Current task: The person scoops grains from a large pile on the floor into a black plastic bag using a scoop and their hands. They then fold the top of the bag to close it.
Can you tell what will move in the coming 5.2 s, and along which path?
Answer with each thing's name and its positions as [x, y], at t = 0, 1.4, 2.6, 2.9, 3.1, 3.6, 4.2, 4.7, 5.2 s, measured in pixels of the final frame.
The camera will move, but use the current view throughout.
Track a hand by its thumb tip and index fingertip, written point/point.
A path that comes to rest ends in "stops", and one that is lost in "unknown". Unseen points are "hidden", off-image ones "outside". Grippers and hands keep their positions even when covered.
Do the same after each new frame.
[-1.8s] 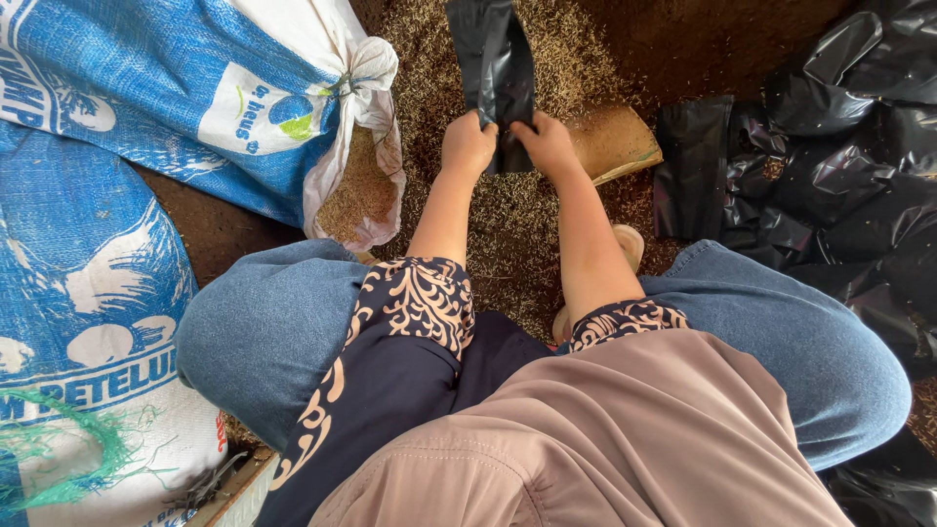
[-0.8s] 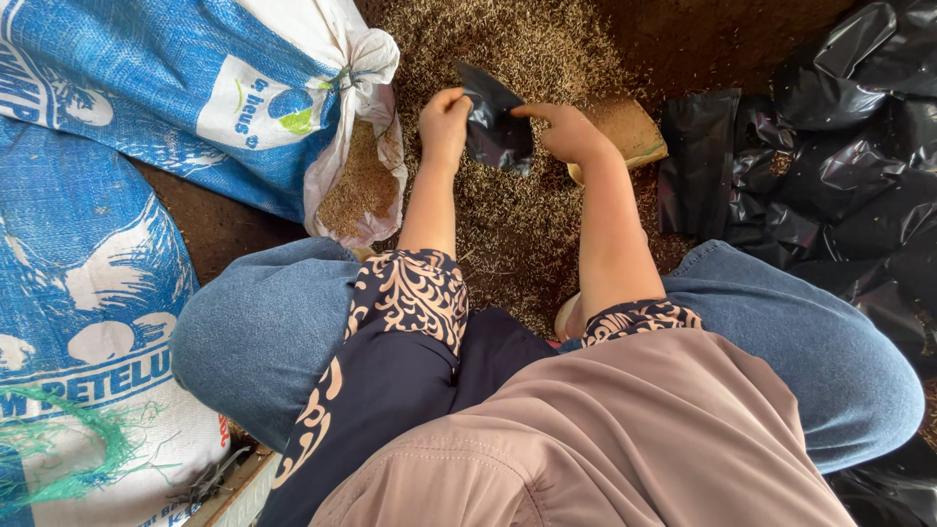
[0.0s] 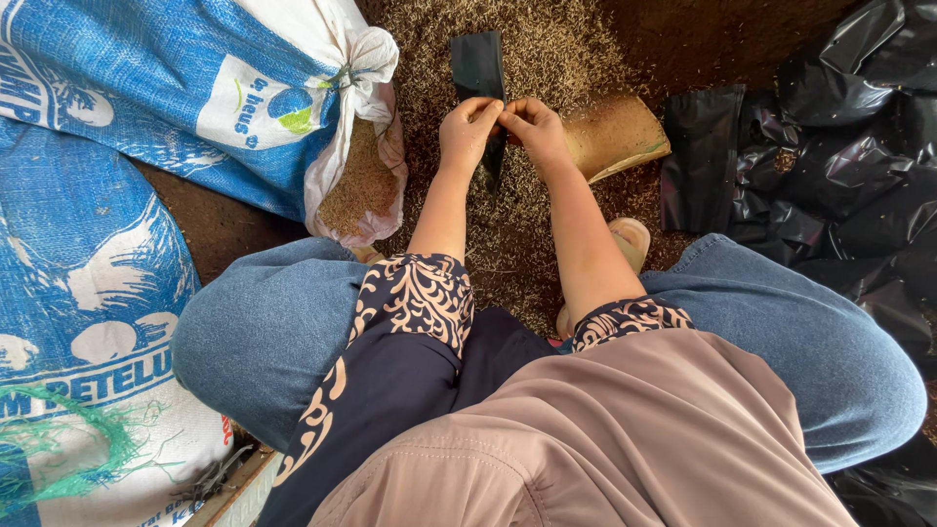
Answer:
black plastic bag: [479, 79] [483, 77] [510, 80] [527, 104] [530, 96] [510, 91] [497, 63] [492, 97] [504, 118]
left hand: [499, 105]/[498, 104] [499, 102]/[500, 103] [485, 124]/[477, 128] [502, 154]/[499, 153] [488, 124]/[495, 127] [457, 73]/[456, 83] [506, 101]/[480, 72] [456, 102]/[462, 89] [467, 107]/[456, 108]
right hand: [502, 113]/[503, 114] [506, 102]/[509, 109] [543, 114]/[549, 112] [548, 105]/[551, 88] [554, 97]/[552, 85] [558, 94]/[560, 88] [542, 87]/[544, 64] [569, 109]/[563, 96] [548, 114]/[534, 97]

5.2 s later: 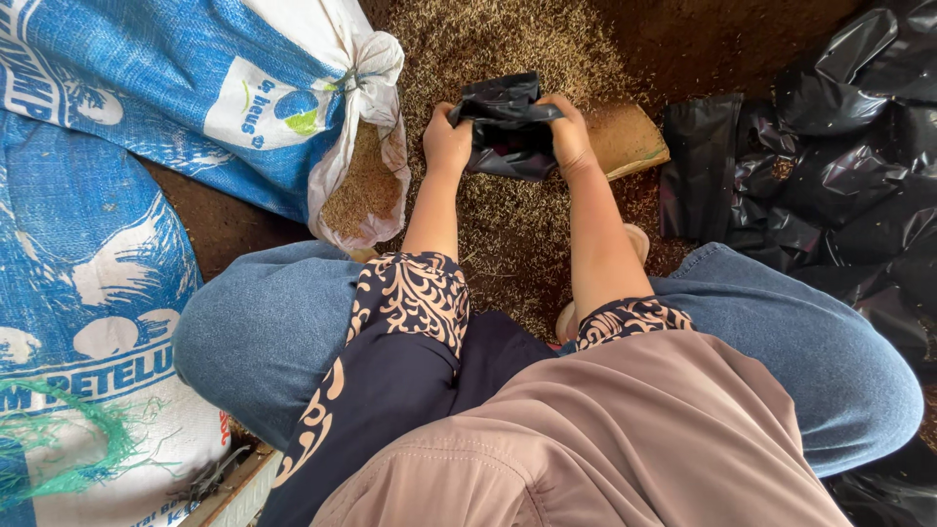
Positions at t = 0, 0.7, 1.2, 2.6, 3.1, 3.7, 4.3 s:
black plastic bag: [507, 126] [513, 126] [504, 135] [500, 39] [500, 39] [500, 39] [453, 46]
tan curved scoop: [627, 141] [627, 141] [627, 141] [621, 126] [592, 120] [598, 117] [617, 92]
left hand: [470, 115]/[458, 116] [458, 129]/[454, 106] [467, 126]/[456, 122] [418, 108]/[422, 105] [494, 139]/[463, 139] [560, 136]/[557, 115] [449, 77]/[389, 52]
right hand: [549, 122]/[535, 106] [575, 132]/[574, 115] [543, 114]/[534, 103] [631, 151]/[655, 136] [609, 157]/[633, 109] [595, 133]/[616, 132] [644, 104]/[633, 106]

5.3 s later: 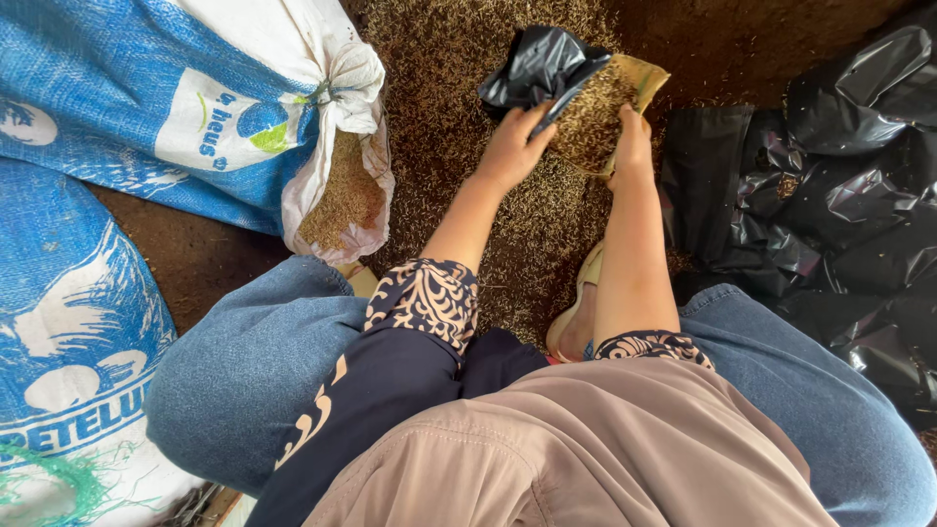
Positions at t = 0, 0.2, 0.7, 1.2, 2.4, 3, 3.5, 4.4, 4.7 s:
black plastic bag: [542, 73] [542, 92] [479, 135] [513, 135] [513, 135] [513, 135] [509, 139] [499, 134] [500, 133]
tan curved scoop: [612, 113] [619, 100] [533, 91] [576, 80] [603, 33] [655, 45] [575, 137] [604, 70] [645, 82]
left hand: [552, 128]/[552, 108] [549, 141]/[547, 124] [465, 150]/[456, 137] [430, 101]/[434, 104] [561, 5]/[561, 2] [511, 129]/[504, 77] [509, 87]/[500, 100] [457, 85]/[454, 92] [475, 117]/[451, 126]
right hand: [625, 107]/[637, 111] [616, 93]/[664, 91] [505, 118]/[577, 55] [580, 90]/[643, 39] [600, 40]/[633, 26] [654, 48]/[679, 41] [612, 116]/[617, 128] [606, 74]/[681, 38] [576, 99]/[606, 106]

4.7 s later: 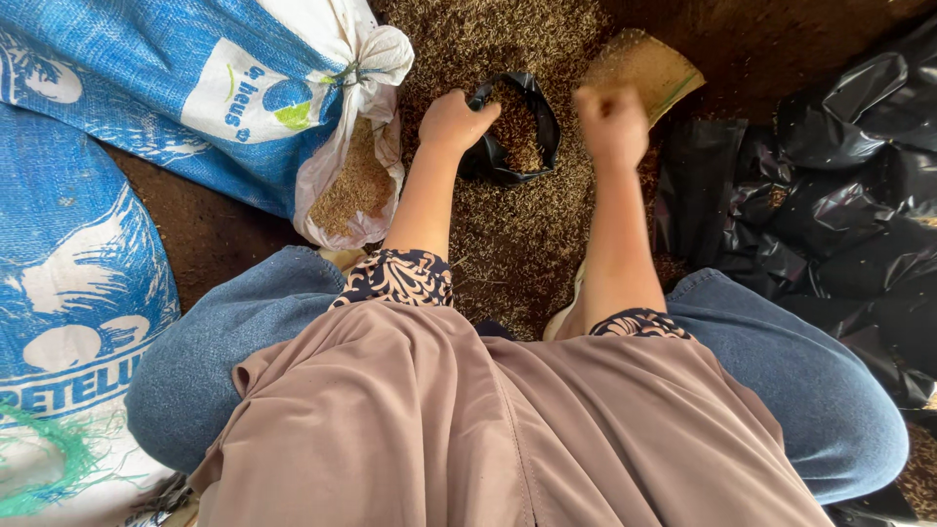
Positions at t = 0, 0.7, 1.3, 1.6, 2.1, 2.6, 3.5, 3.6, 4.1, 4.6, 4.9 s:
black plastic bag: [512, 130] [526, 133] [532, 119] [537, 80] [536, 61] [547, 54] [548, 46] [548, 46] [558, 87] [526, 98] [526, 99]
left hand: [490, 113]/[467, 121] [485, 148]/[474, 160] [505, 131]/[502, 104] [513, 57]/[508, 55] [496, 88]/[483, 56] [507, 117]/[500, 116] [475, 64]/[474, 75] [485, 17]/[471, 41] [515, 114]/[510, 113] [552, 164]/[548, 162] [559, 169]/[555, 162]
right hand: [585, 102]/[613, 111] [565, 140]/[590, 130] [545, 162]/[548, 140] [573, 73]/[578, 61] [576, 93]/[593, 63] [551, 122]/[560, 113] [616, 83]/[606, 82] [629, 37]/[630, 44] [612, 72]/[613, 72] [543, 40]/[535, 32] [549, 45]/[562, 29]

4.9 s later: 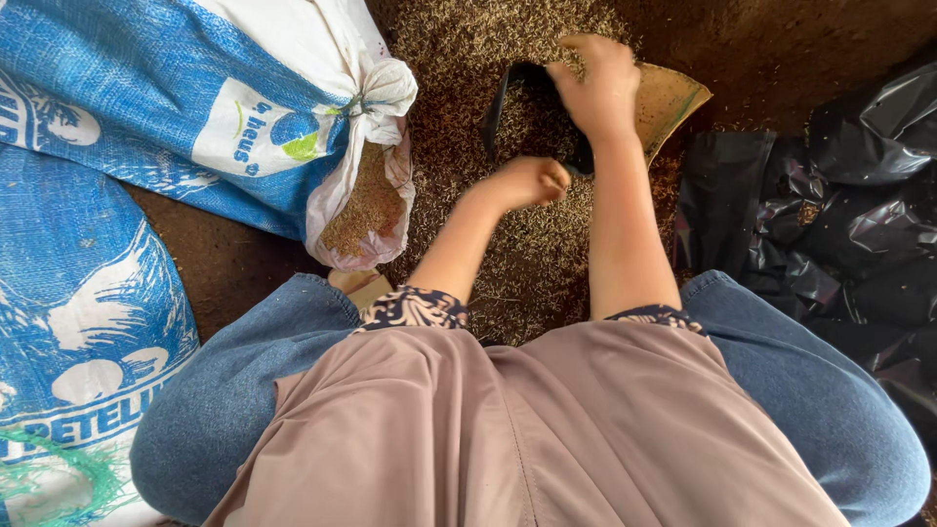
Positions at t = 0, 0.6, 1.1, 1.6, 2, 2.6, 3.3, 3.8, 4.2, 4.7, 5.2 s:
black plastic bag: [534, 117] [551, 103] [556, 64] [556, 49] [556, 42] [552, 35] [551, 127] [553, 124] [563, 130] stops
left hand: [569, 188]/[566, 180] [509, 78]/[495, 96] [493, 105]/[498, 99] [531, 105]/[506, 96] [520, 101]/[508, 82] [538, 78]/[544, 48] [518, 156]/[507, 149] [516, 149]/[512, 159] [528, 145]/[520, 160] [528, 144]/[511, 160] [556, 95]/[539, 67]
right hand: [556, 62]/[570, 46] [600, 110]/[608, 119] [620, 120]/[615, 104] [571, 110]/[590, 100] [580, 108]/[593, 98] [591, 44]/[568, 9] [595, 153]/[579, 153] [526, 153]/[521, 166] [524, 169]/[526, 164] [549, 165]/[557, 179] [602, 121]/[627, 119]

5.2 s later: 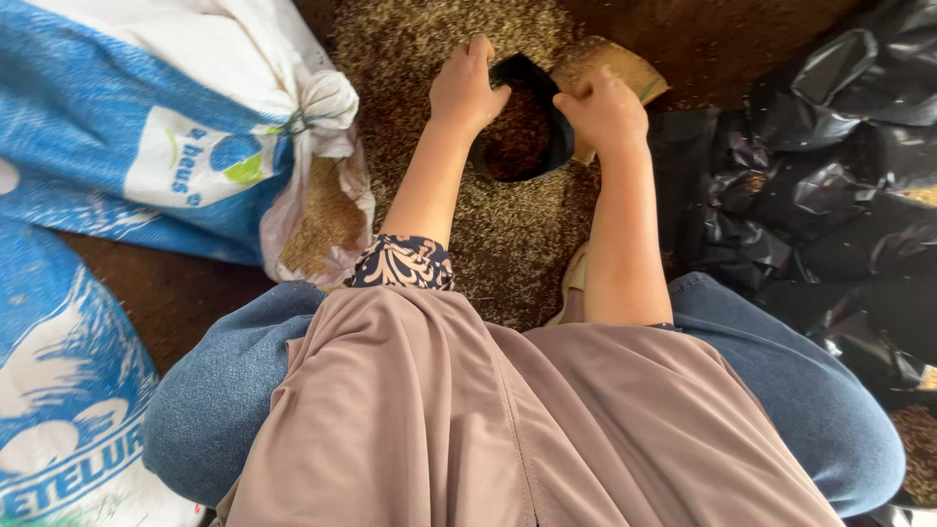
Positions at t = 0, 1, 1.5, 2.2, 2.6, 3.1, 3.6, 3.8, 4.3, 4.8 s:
black plastic bag: [520, 122] [509, 138] [528, 133] [534, 136] [533, 145] [521, 144] [501, 155] [511, 155] stops
tan curved scoop: [615, 76] [615, 76] [615, 76] [615, 76] [615, 76] [615, 76] [615, 76] [599, 94] [613, 41] outside
left hand: [505, 87]/[485, 60] [498, 172]/[462, 195] [531, 163]/[524, 168] [494, 149]/[485, 167] [489, 153]/[475, 172] [475, 148]/[470, 161] [448, 134]/[443, 156] [433, 113]/[423, 146] [421, 57]/[402, 52] outside
right hand: [553, 110]/[577, 106] [525, 87]/[533, 88] [533, 144]/[519, 153] [501, 144]/[497, 156] [500, 169]/[501, 181] [562, 127]/[582, 123] [556, 141]/[568, 153] [604, 91]/[610, 113] [629, 81]/[669, 27] outside

